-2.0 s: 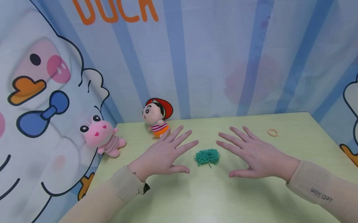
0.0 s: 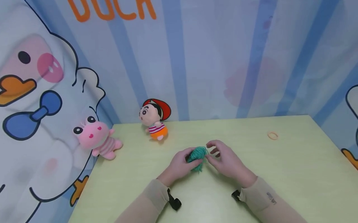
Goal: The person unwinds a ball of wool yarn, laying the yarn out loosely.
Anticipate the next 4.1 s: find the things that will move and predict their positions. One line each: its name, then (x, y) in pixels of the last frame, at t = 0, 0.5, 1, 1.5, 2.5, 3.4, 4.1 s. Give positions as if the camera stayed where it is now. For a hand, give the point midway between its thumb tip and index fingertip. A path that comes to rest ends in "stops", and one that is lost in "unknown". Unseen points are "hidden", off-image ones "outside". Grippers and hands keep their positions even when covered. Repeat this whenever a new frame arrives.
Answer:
ball of green wool yarn: (197, 156) (195, 154) (189, 154) (187, 153) (186, 153) stops
left hand: (199, 151) (196, 145) (194, 148) (192, 145) (193, 146) (192, 148) (189, 146)
right hand: (203, 150) (200, 154) (202, 153) (208, 151) (222, 149) (235, 145) (250, 142)

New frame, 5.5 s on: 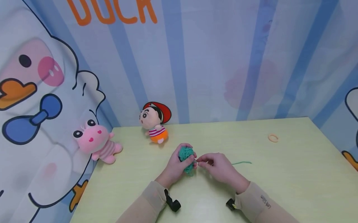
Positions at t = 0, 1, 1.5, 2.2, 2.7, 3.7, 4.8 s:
ball of green wool yarn: (187, 155) (185, 156) (183, 156) (182, 155) stops
right hand: (196, 158) (228, 147) (242, 145) (232, 150) (198, 158) (239, 144) (194, 156)

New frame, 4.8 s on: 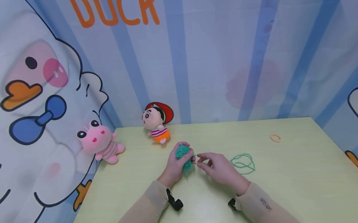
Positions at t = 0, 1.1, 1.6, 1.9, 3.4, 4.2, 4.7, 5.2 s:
right hand: (197, 156) (233, 161) (249, 151) (247, 150) (228, 148) (251, 153) (206, 151) (208, 150)

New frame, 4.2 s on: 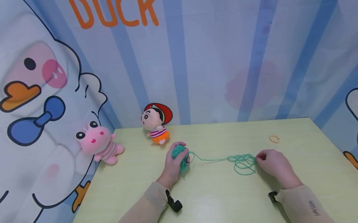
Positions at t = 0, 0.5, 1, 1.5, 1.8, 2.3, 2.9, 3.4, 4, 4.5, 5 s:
right hand: (250, 153) (205, 151) (207, 151) (232, 144) (244, 145) (247, 150) (198, 156) (206, 150) (231, 143) (249, 145) (252, 152)

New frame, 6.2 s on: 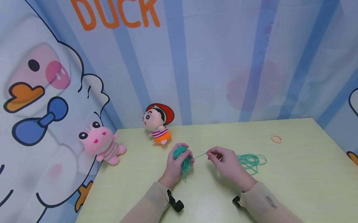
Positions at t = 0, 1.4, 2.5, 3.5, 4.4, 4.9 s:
right hand: (205, 151) (254, 153) (196, 155) (233, 146) (252, 151) (225, 149)

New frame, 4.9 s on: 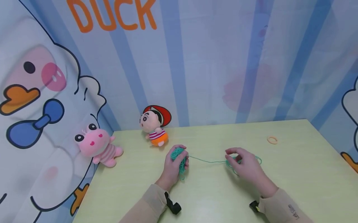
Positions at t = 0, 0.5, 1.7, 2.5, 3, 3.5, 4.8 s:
right hand: (222, 151) (193, 158) (240, 148) (244, 147) (202, 153) (199, 158) (254, 148)

